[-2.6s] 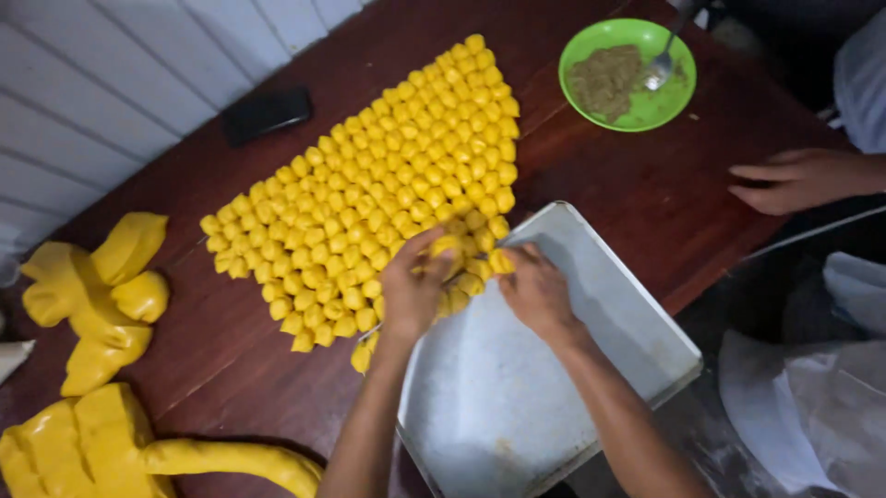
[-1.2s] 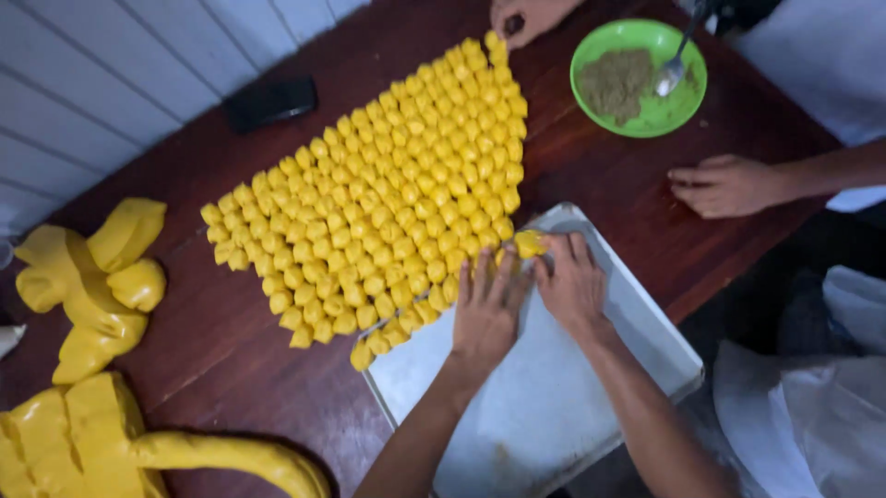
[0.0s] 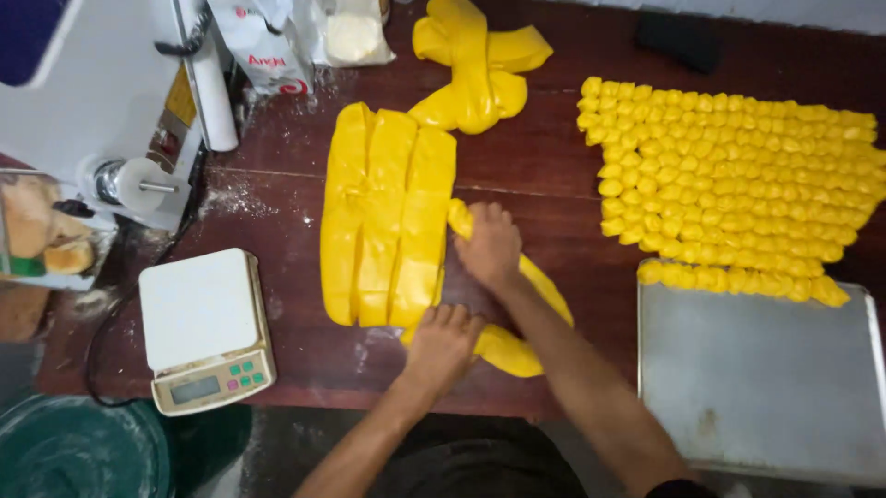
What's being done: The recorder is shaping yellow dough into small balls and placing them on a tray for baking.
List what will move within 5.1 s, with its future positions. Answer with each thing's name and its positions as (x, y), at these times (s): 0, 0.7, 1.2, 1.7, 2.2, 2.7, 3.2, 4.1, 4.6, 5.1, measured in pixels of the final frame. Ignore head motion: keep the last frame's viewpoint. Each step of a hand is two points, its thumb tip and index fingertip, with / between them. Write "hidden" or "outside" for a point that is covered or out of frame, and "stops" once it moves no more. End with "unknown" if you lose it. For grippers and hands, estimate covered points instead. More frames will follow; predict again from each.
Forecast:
long yellow dough rope: (543, 311) (485, 307) (444, 310) (473, 287) (492, 314) (449, 304) (495, 306) (429, 359) (429, 356) (480, 350)
left hand: (475, 355)/(476, 322) (529, 378)/(531, 330) (531, 316)/(531, 262) (569, 249)/(568, 205) (560, 329)/(581, 291) (533, 392)/(555, 352) (580, 276)/(566, 225) (516, 383)/(507, 329) (496, 337)/(501, 306) (557, 341)/(549, 325)
right hand: (463, 239)/(475, 214) (578, 343)/(592, 303) (551, 292)/(581, 238) (566, 243)/(615, 200) (568, 375)/(594, 332) (520, 405)/(570, 366) (592, 284)/(635, 247) (514, 325)/(531, 282) (549, 356)/(579, 312) (627, 350)/(643, 337)

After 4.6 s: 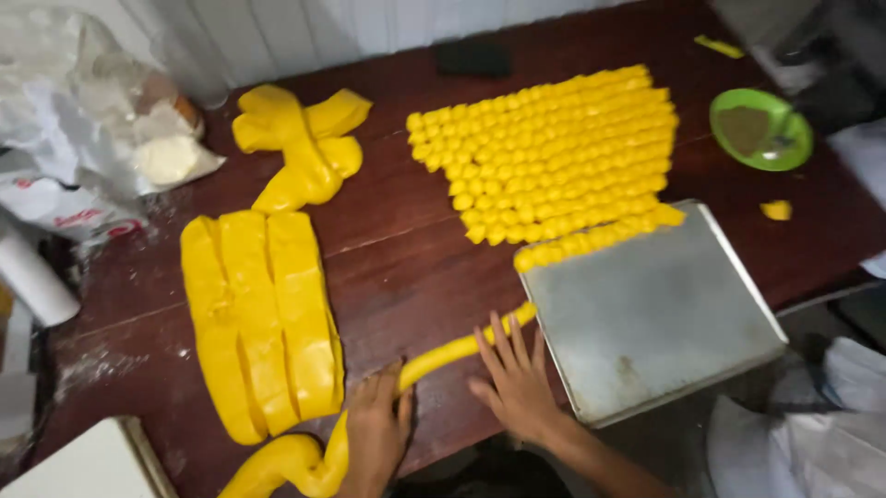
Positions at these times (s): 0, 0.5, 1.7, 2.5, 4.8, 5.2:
long yellow dough rope: (336, 450) (379, 421) (451, 375) (448, 312) (417, 359) (441, 363)
small yellow dough ball: hidden hidden hidden (676, 218) (691, 205) (692, 209)
left hand: (408, 393)/(400, 362) (467, 370)/(454, 357) (569, 374)/(571, 371) (460, 305)/(462, 307) (428, 352)/(431, 354) (448, 358)/(450, 354)
right hand: (471, 385)/(478, 332) (531, 348)/(538, 331) (586, 340)/(593, 338) (687, 206)/(687, 200) (677, 227)/(673, 192) (679, 210)/(659, 190)

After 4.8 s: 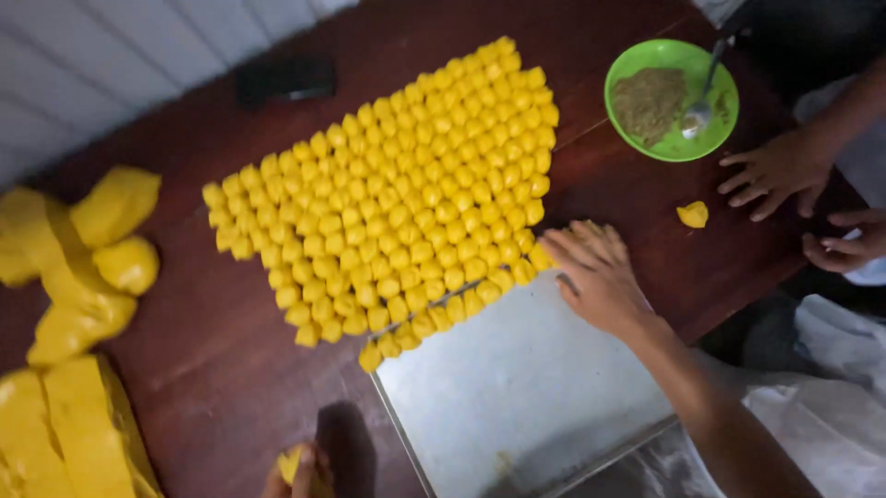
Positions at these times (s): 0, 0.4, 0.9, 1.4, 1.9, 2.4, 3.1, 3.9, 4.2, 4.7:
long yellow dough rope: (293, 468) (308, 483) outside outside outside outside outside outside outside outside
small yellow dough ball: hidden hidden hidden hidden hidden (408, 497) (402, 371) (394, 374) stops
small yellow dough ball: hidden hidden hidden hidden hidden hidden hidden outside (324, 491) (412, 375)
left hand: (305, 456)/(314, 451) (316, 475)/(322, 464) (311, 471)/(321, 463) (278, 494)/(284, 480) outside outside outside outside outside outside
right hand: (560, 278)/(548, 238) (561, 255)/(533, 233) (517, 291)/(509, 269) (506, 308)/(493, 285) outside outside (359, 394)/(385, 373) outside (307, 494)/(322, 487) (413, 381)/(425, 364)

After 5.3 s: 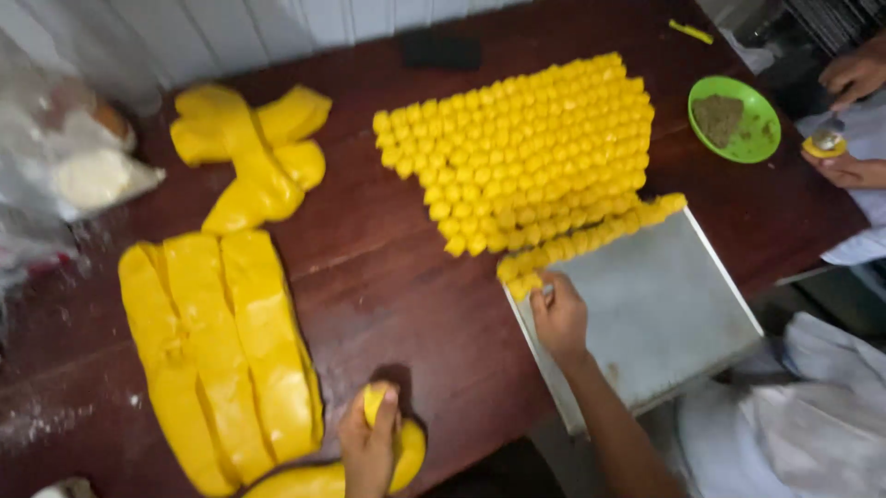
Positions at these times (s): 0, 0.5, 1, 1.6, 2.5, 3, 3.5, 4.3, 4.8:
long yellow dough rope: (321, 483) (319, 483) outside outside (312, 489) outside (324, 473) (323, 480) outside
small yellow dough ball: hidden hidden hidden (479, 388) (553, 274) (557, 280) stops
small yellow dough ball: hidden hidden hidden hidden hidden (397, 428) (525, 361) (571, 272) (573, 275)
left hand: (389, 398)/(394, 397) (401, 394)/(403, 388) (409, 390)/(383, 344) (429, 464)/(436, 462) (395, 409)/(394, 394) (405, 450)/(421, 427) (413, 411)/(415, 400) (387, 400)/(389, 386) (381, 471)/(396, 398)
right hand: (536, 295)/(542, 276) (513, 275)/(509, 263) (413, 419)/(390, 383) (455, 383)/(465, 384) (548, 291)/(566, 264) (393, 434)/(383, 410) (496, 364)/(515, 365) (567, 285)/(571, 279) (393, 434)/(393, 403)

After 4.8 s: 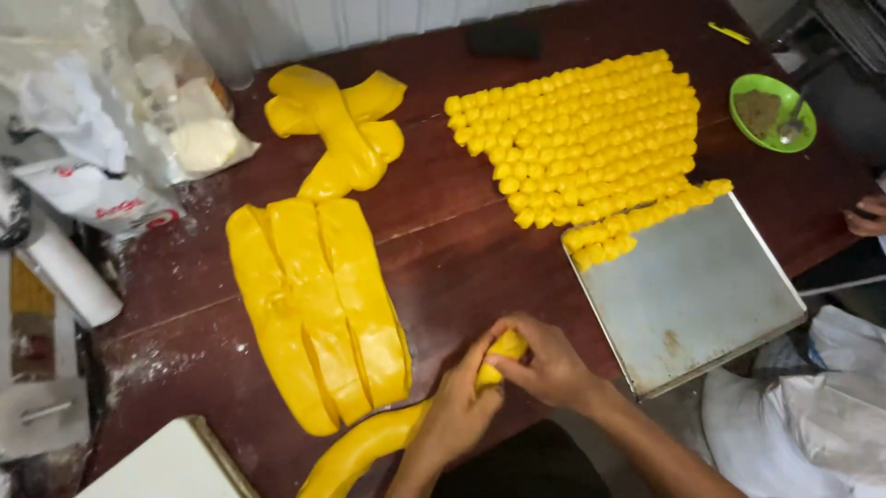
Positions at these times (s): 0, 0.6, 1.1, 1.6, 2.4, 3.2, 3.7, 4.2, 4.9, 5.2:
long yellow dough rope: (388, 433) (382, 420) (460, 407) (379, 427) (485, 352) (494, 347) (490, 350) (485, 333) (472, 380) (466, 378)
metal baking tray: (684, 290) (684, 290) (684, 290) (684, 290) (684, 290) (667, 301) (707, 284) stops
small yellow dough ball: (509, 344) (650, 296) (634, 232) (662, 236) stops
left hand: (490, 394)/(498, 332) (443, 355)/(435, 345) (615, 352)/(575, 310) (367, 474)/(338, 443) (495, 382)/(471, 349) (530, 385)/(533, 372) (491, 379)/(492, 361) (483, 459)/(475, 436) (386, 469)/(381, 429) (520, 391)/(509, 353)
right hand: (495, 364)/(494, 336) (626, 292)/(633, 297) (632, 245)/(636, 223) (481, 405)/(477, 364) (671, 291)/(687, 268) (764, 344)/(785, 349) (744, 281)/(758, 265) (662, 188)/(685, 168) (569, 315)/(554, 295) (522, 390)/(513, 352)

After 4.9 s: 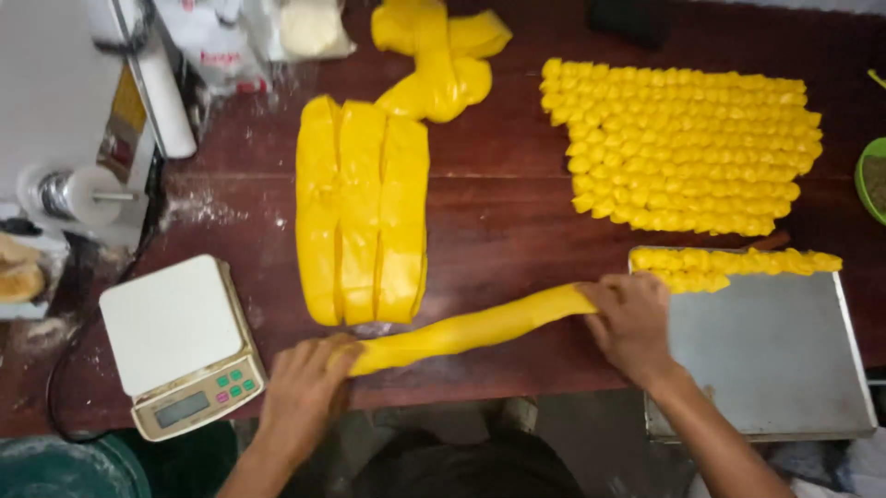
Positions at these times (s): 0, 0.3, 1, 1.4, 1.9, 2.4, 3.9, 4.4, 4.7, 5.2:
long yellow dough rope: (464, 332) (458, 329) (461, 307) (475, 357) (431, 319) (440, 336) (466, 297) (455, 295) (471, 300) (469, 319)
left hand: (352, 377)/(361, 338) (506, 359)/(509, 318) (471, 314)/(477, 293) (485, 387)/(475, 353) (496, 265)/(467, 226) (490, 331)/(498, 313) (556, 240)/(545, 197) (546, 264)/(548, 224) (577, 310)/(591, 263) (578, 355)/(586, 305)
right hand: (584, 306)/(576, 280) (509, 361)/(513, 321) (530, 324)/(551, 274) (538, 383)/(556, 339) (519, 181)/(558, 144) (565, 363)/(581, 319) (562, 270)/(605, 223) (563, 290)/(597, 233) (570, 320)/(608, 274) (661, 334)/(683, 305)

